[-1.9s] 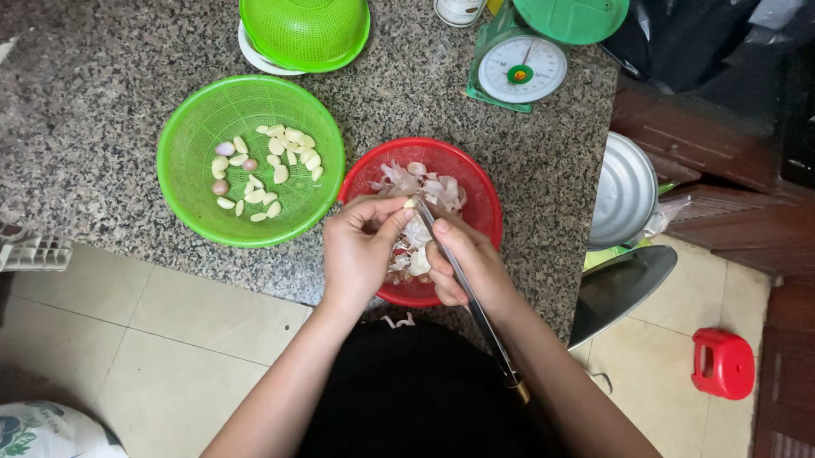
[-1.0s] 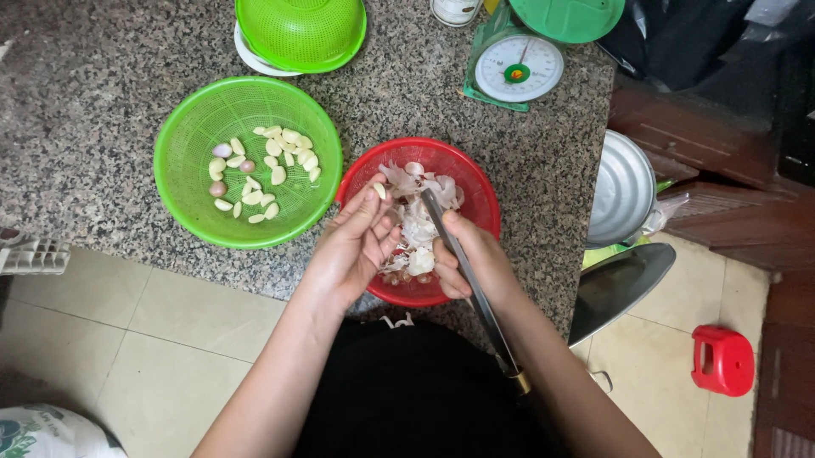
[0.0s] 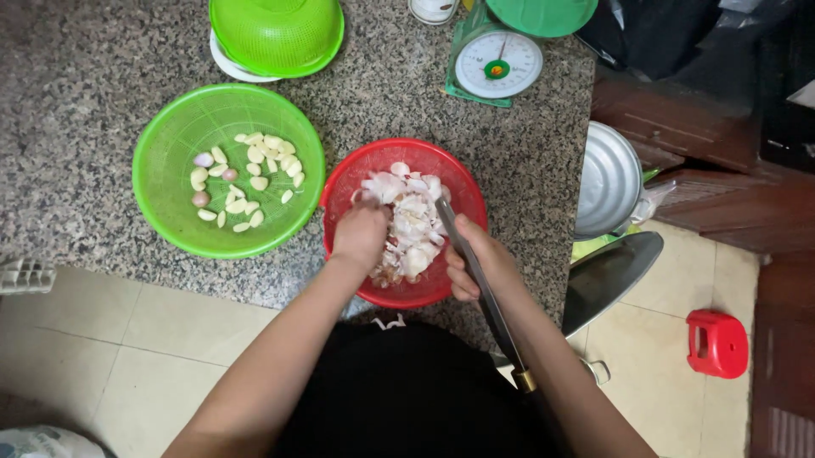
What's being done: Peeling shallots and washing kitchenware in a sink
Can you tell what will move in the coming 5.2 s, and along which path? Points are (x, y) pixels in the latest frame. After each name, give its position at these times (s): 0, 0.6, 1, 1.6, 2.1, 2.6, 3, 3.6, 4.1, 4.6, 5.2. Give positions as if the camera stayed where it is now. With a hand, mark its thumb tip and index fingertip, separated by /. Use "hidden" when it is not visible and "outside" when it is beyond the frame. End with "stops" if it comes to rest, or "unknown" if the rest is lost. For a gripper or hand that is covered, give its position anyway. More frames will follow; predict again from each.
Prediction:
cleaver knife: (480, 282) (500, 277) (515, 276) (511, 279) (506, 279) (481, 284) (465, 290) (464, 296) (458, 306) (459, 302) (467, 286)
partial garlic bulb: hidden hidden hidden hidden (381, 214) (394, 218) (390, 212) (389, 215) (382, 209) (385, 212) (401, 224)
left hand: (380, 226)/(385, 224) (418, 269)/(430, 239) (416, 224)/(429, 209) (367, 240)/(368, 231) (399, 218)/(381, 215) (400, 220)/(404, 213) (393, 216)/(383, 203) (379, 208)/(387, 211) (377, 209)/(381, 208) (389, 211)/(377, 196) (398, 218)/(391, 211)
right hand: (457, 215)/(456, 260) (480, 204)/(475, 246) (503, 206)/(496, 249) (496, 198)/(488, 246) (488, 196)/(484, 248) (463, 213)/(459, 265) (438, 229)/(418, 234) (435, 229)/(412, 230) (421, 242)/(403, 225) (420, 238)/(406, 212) (440, 217)/(434, 268)

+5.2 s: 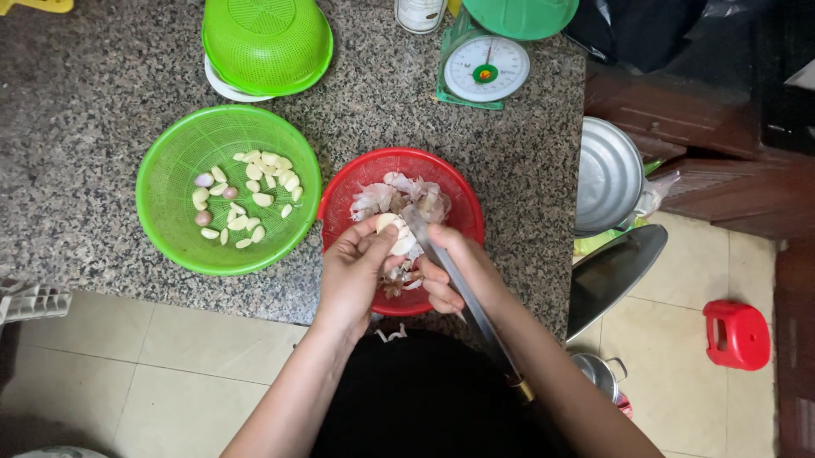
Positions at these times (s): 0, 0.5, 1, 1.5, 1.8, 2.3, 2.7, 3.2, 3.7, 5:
cleaver knife: (462, 293) (467, 285) (460, 287) (460, 288) (462, 282) (449, 297) (449, 317) (450, 308) (454, 282) (457, 294)
partial garlic bulb: (396, 234) (392, 230) (393, 232) (374, 249) (372, 282) (363, 243) (377, 238) (368, 243) (353, 238) (350, 255)
left hand: (392, 229)/(386, 222) (391, 222)/(386, 215) (389, 225)/(386, 212) (362, 228)/(380, 221) (383, 269)/(386, 235) (366, 236)/(360, 221) (370, 235)/(369, 215) (366, 232)/(361, 221) (342, 233)/(350, 211) (337, 258)/(348, 217)
right hand: (432, 226)/(429, 277) (452, 204)/(441, 255) (440, 213)/(440, 262) (440, 217)/(439, 265) (443, 213)/(443, 259) (412, 232)/(398, 226) (399, 241)/(385, 240) (404, 233)/(396, 240) (426, 209)/(430, 260) (441, 217)/(440, 273)

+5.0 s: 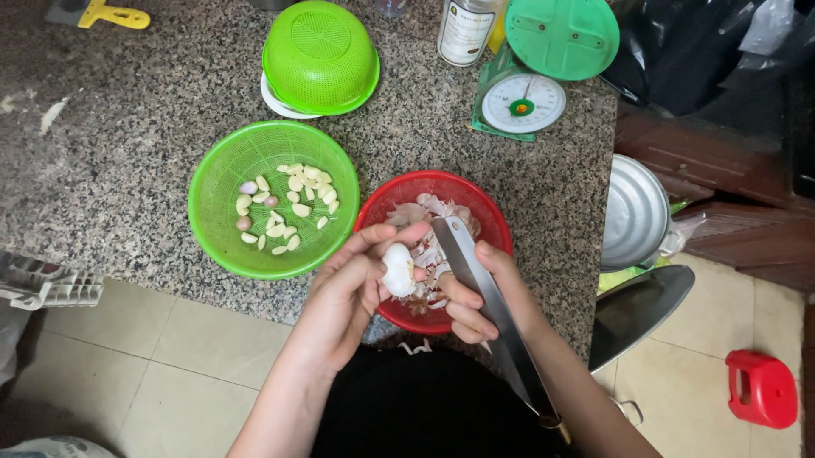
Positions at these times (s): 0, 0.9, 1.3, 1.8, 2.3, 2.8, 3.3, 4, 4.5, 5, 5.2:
cleaver knife: (494, 316) (505, 314) (492, 315) (512, 302) (497, 309) (476, 295) (490, 303) (443, 329) outside outside outside
partial garlic bulb: (397, 270) (395, 237) (438, 232) (467, 219) (469, 225) (453, 209) (460, 215) (413, 237) (419, 312) outside outside
left hand: (385, 271)/(397, 234) (404, 247)/(382, 216) (439, 235)/(433, 223) (332, 198)/(310, 159) (295, 206)/(290, 214) (252, 238)/(281, 202) (287, 219)/(308, 218) (393, 208)/(422, 235) (442, 307)/(446, 305) outside outside
right hand: (483, 240)/(479, 293) (505, 238)/(434, 249) (489, 238)/(472, 290) (522, 225)/(491, 266) (523, 238)/(490, 289) (503, 226)/(465, 258) (516, 224)/(482, 264) (458, 258)/(418, 274) (620, 447)/(582, 394) outside outside

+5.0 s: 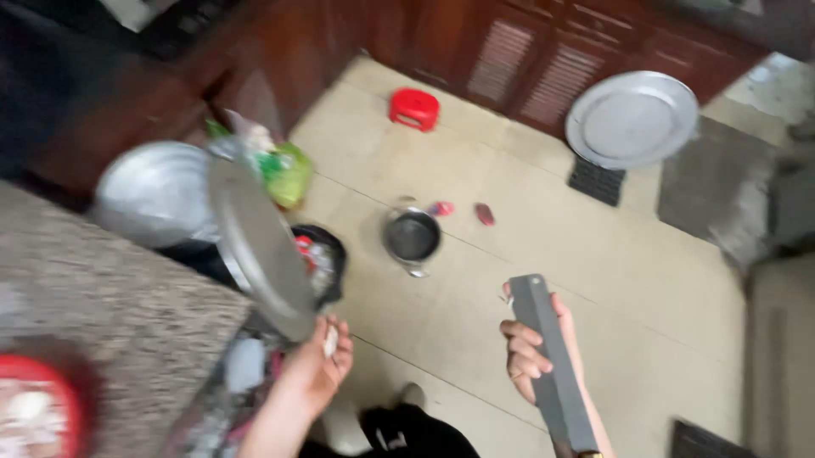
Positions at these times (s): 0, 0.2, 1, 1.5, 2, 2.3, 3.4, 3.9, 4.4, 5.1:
cleaver knife: (554, 363) (670, 336) (737, 94) outside outside outside (341, 15) outside outside outside
partial garlic bulb: (331, 340) (407, 298) (589, 90) (496, 32) (406, 63) (354, 55) (250, 124) hidden hidden hidden
left hand: (323, 318)/(333, 321) (408, 289)/(404, 281) (585, 85)/(590, 83) (499, 33)/(496, 36) (399, 58)/(402, 61) (356, 48)/(353, 56) (248, 124)/(244, 122) (253, 157)/(264, 158) (337, 20)/(338, 24) outside
right hand: (552, 298)/(511, 290) (668, 282)/(629, 268) (733, 79)/(708, 69) outside outside outside (339, 7)/(335, 25) unknown

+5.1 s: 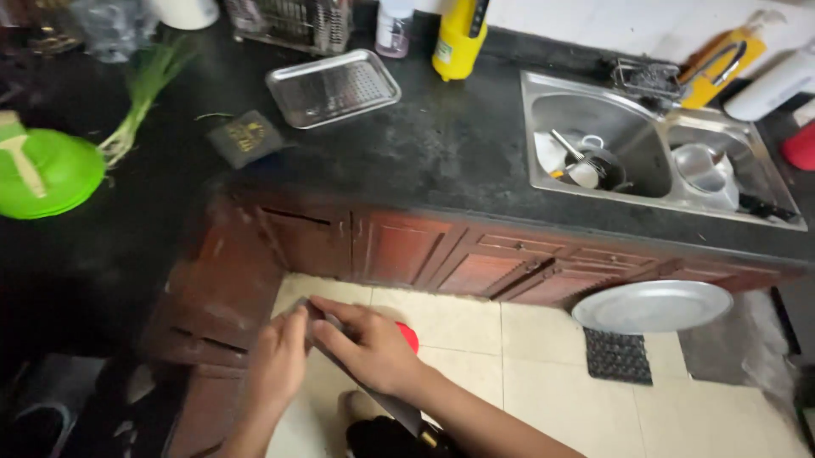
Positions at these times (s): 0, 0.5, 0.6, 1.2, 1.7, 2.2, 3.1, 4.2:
cleaver knife: (369, 384) (268, 220) (246, 205) (180, 120) (213, 112) (207, 110) (180, 98) (75, 85)
left hand: (301, 314)/(308, 330) (224, 198)/(233, 231) (201, 183)/(207, 212) (47, 180)/(45, 170) outside outside outside outside
right hand: (316, 328)/(312, 301) (276, 255)/(283, 198) (263, 235)/(271, 185) (193, 142)/(206, 142) (227, 119)/(235, 120) (213, 126)/(229, 133) (174, 113)/(196, 131) (90, 111)/(84, 115)

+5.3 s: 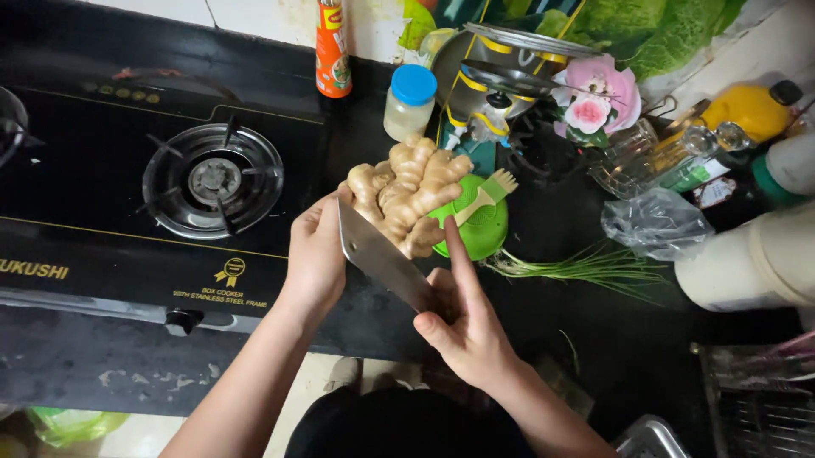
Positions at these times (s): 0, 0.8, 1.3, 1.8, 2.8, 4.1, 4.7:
cleaver knife: (385, 261) (398, 274) (417, 267) (440, 252) (585, 284) (566, 269) (536, 250)
large ginger root: (407, 193) (432, 220) (433, 236) (445, 247) (346, 125) (406, 55) (444, 30)
small ginger piece: hidden hidden hidden hidden (544, 282) hidden (494, 253)
left hand: (344, 187)/(360, 209) (363, 203)/(380, 229) (369, 215)/(384, 215) (385, 225)/(387, 217) (328, 169)/(318, 163) (384, 79)/(378, 77) (485, 280)/(511, 248)
right hand: (418, 317)/(450, 222) (430, 331)/(450, 241) (445, 331)/(464, 246) (464, 316)/(479, 247) (595, 328)/(537, 287) (571, 288)/(540, 265) (561, 289)/(487, 325)

